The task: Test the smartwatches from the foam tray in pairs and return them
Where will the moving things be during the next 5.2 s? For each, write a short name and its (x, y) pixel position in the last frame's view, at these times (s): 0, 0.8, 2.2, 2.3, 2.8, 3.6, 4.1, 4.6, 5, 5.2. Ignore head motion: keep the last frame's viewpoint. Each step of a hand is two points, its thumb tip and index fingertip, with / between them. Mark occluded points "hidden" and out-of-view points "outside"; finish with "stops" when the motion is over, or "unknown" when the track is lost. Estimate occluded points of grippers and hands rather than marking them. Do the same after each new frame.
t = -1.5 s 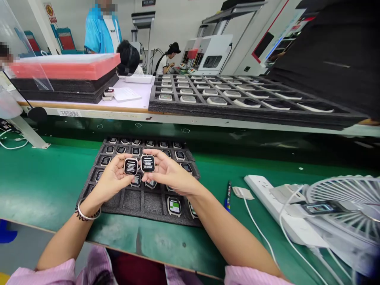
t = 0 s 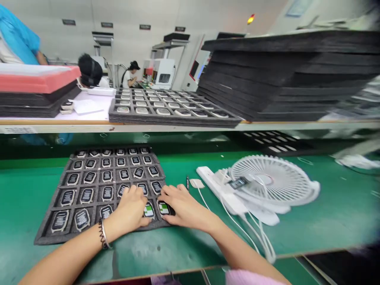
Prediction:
square smartwatch with silver case: (148, 211) (87, 173) (104, 179) (103, 179) (102, 179) (99, 177) hidden hidden (97, 150) (101, 152)
square smartwatch with silver case: (164, 208) (110, 174) (116, 176) (116, 176) (115, 176) (114, 174) (108, 180) (165, 214) (121, 153) (122, 153)
left hand: (149, 221)/(145, 207) (100, 178)/(93, 160) (107, 181)/(107, 174) (107, 180)/(107, 174) (107, 181)/(106, 174) (110, 183)/(105, 169) unknown
right hand: (166, 216)/(160, 204) (112, 180)/(111, 164) (115, 179)/(115, 172) (116, 181)/(115, 172) (115, 179)/(114, 172) (116, 183)/(113, 168) (114, 193)/(110, 171) (171, 233)/(142, 198) (124, 152)/(120, 147) (124, 149)/(120, 147)

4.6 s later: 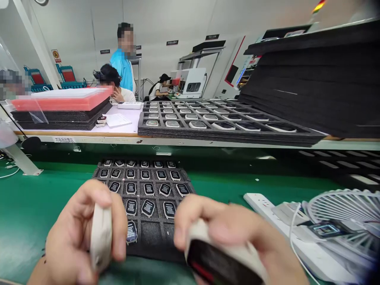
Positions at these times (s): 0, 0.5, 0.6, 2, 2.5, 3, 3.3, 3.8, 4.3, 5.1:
square smartwatch with silver case: (102, 236) (128, 162) (131, 164) (136, 170) (136, 171) (135, 170) (134, 167) (134, 168) (135, 168) (137, 168)
square smartwatch with silver case: (223, 260) (152, 168) (153, 168) hidden hidden (150, 171) (151, 168) stops
left hand: (110, 251)/(110, 186) (134, 167)/(127, 152) (132, 165)/(130, 152) (132, 167)/(138, 158) (133, 167)/(137, 159) (133, 167)/(136, 159) (138, 175)/(133, 154) (141, 175)/(135, 157) (143, 174)/(136, 157) (138, 177)/(137, 157)
right hand: outside/(183, 227) (153, 166)/(148, 159) (152, 162)/(148, 160) unknown

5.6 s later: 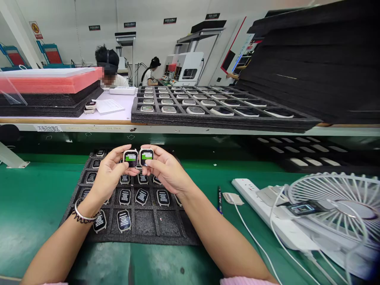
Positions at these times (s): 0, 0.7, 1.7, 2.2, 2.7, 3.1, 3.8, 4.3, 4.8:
square smartwatch with silver case: (131, 159) (132, 160) (104, 24) outside (124, 163) (124, 172) (125, 176) (124, 175) (123, 173)
square smartwatch with silver case: (147, 158) (148, 158) (149, 19) outside (139, 164) (137, 172) (138, 174) (139, 171) (139, 171)
left hand: (131, 162)/(131, 146) (131, 165)/(132, 148) (111, 52)/outside (140, 30)/outside (131, 172)/(125, 152) (130, 174)/(126, 161) (129, 178)/(126, 166) (127, 178)/(124, 165) (127, 176)/(123, 162)
right hand: (144, 163)/(141, 149) (145, 165)/(143, 150) outside (172, 8)/outside (141, 174)/(135, 154) (137, 174)/(133, 163) (139, 181)/(134, 167) (140, 179)/(137, 165) (141, 177)/(138, 163)

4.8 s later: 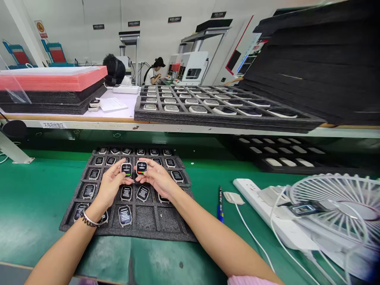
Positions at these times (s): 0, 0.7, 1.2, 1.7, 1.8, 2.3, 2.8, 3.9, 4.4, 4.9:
square smartwatch with silver case: (102, 218) (102, 218) (102, 218) (102, 218) (102, 218) (102, 218) (102, 218) outside outside hidden
square smartwatch with silver case: (125, 215) (125, 215) (125, 215) (125, 215) (125, 215) hidden hidden outside outside hidden
square smartwatch with silver case: (126, 169) (128, 170) (120, 165) (130, 186) (132, 189) (148, 204) (147, 218) outside outside outside
square smartwatch with silver case: (141, 168) (144, 169) (149, 166) (174, 187) (163, 197) (171, 204) (173, 219) outside outside outside
black foam tray of smartwatches: (135, 186) (135, 186) (135, 186) (135, 186) (135, 186) (135, 186) (135, 186) (13, 231) outside outside
left hand: (129, 172)/(126, 159) (126, 169)/(126, 160) (115, 162)/(117, 154) unknown
right hand: (143, 174)/(140, 160) (142, 171)/(141, 162) (152, 158)/(147, 155) (189, 182)/(169, 174) (165, 190)/(156, 183) (173, 213)/(164, 189) (172, 231)/(163, 208) (81, 221)/(85, 212) (76, 250)/(65, 229) (139, 207)/(134, 189)

